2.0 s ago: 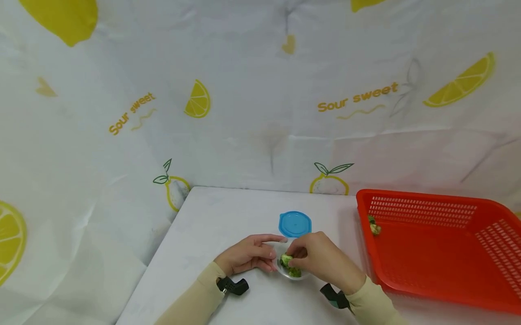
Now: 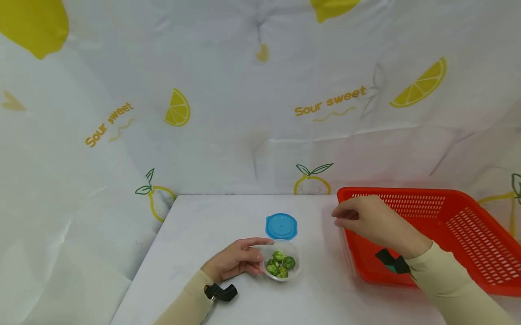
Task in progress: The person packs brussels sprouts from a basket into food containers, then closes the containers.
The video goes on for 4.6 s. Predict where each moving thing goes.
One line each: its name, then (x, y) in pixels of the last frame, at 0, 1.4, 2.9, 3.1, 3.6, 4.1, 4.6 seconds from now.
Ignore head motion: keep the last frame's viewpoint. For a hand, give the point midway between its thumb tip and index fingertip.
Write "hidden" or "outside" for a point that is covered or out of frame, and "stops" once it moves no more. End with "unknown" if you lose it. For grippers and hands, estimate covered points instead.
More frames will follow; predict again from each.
round light green brussels sprout: hidden (354, 224) (342, 214) (319, 219) (288, 242) (285, 255) (283, 263)
right hand: (339, 224) (359, 226) (348, 215) (328, 218) (296, 242) (292, 255) (290, 262)

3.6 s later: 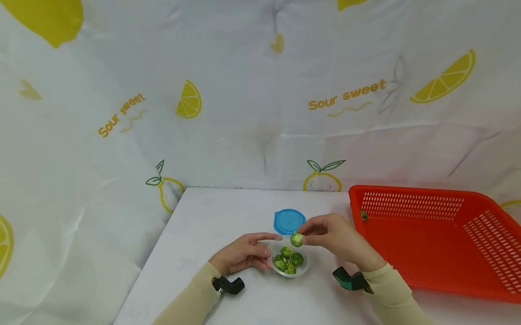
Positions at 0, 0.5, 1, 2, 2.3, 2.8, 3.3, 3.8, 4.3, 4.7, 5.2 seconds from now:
round light green brussels sprout: (297, 239) (294, 252) (291, 260) (297, 265) stops
small dark green brussels sprout: (364, 216) (364, 216) (364, 216) (364, 216) (364, 216) (364, 216) (364, 216) (364, 215) (365, 217) (365, 216) (374, 211)
right hand: (306, 240) (301, 253) (300, 260) (305, 254) (315, 250) (366, 215) (373, 214) (370, 216) (368, 217) (369, 216) (379, 212)

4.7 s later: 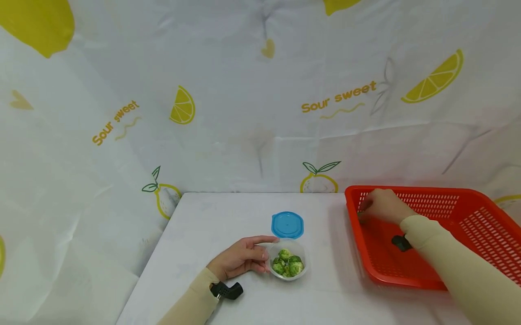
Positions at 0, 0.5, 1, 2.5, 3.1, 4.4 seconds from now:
small dark green brussels sprout: (361, 217) (369, 211) (336, 213) (282, 253) stops
left hand: (278, 249) (278, 249) (278, 250) (277, 247) (276, 246) (275, 221)
right hand: (366, 216) (375, 212) (343, 214) (288, 255) (297, 231) (307, 221)

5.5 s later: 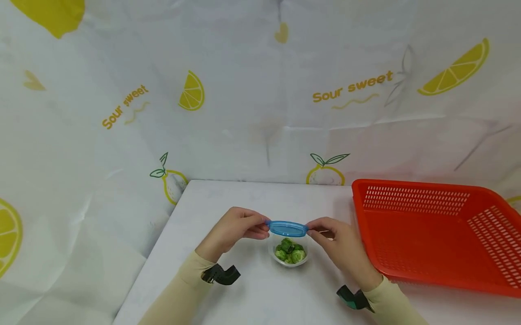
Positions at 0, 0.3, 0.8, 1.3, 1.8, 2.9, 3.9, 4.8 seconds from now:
blue plastic lid: (287, 228) (287, 230) (289, 237) (291, 243) (291, 245) (290, 238) stops
left hand: (274, 222) (276, 228) (279, 236) (280, 241) (280, 241) (281, 235) stops

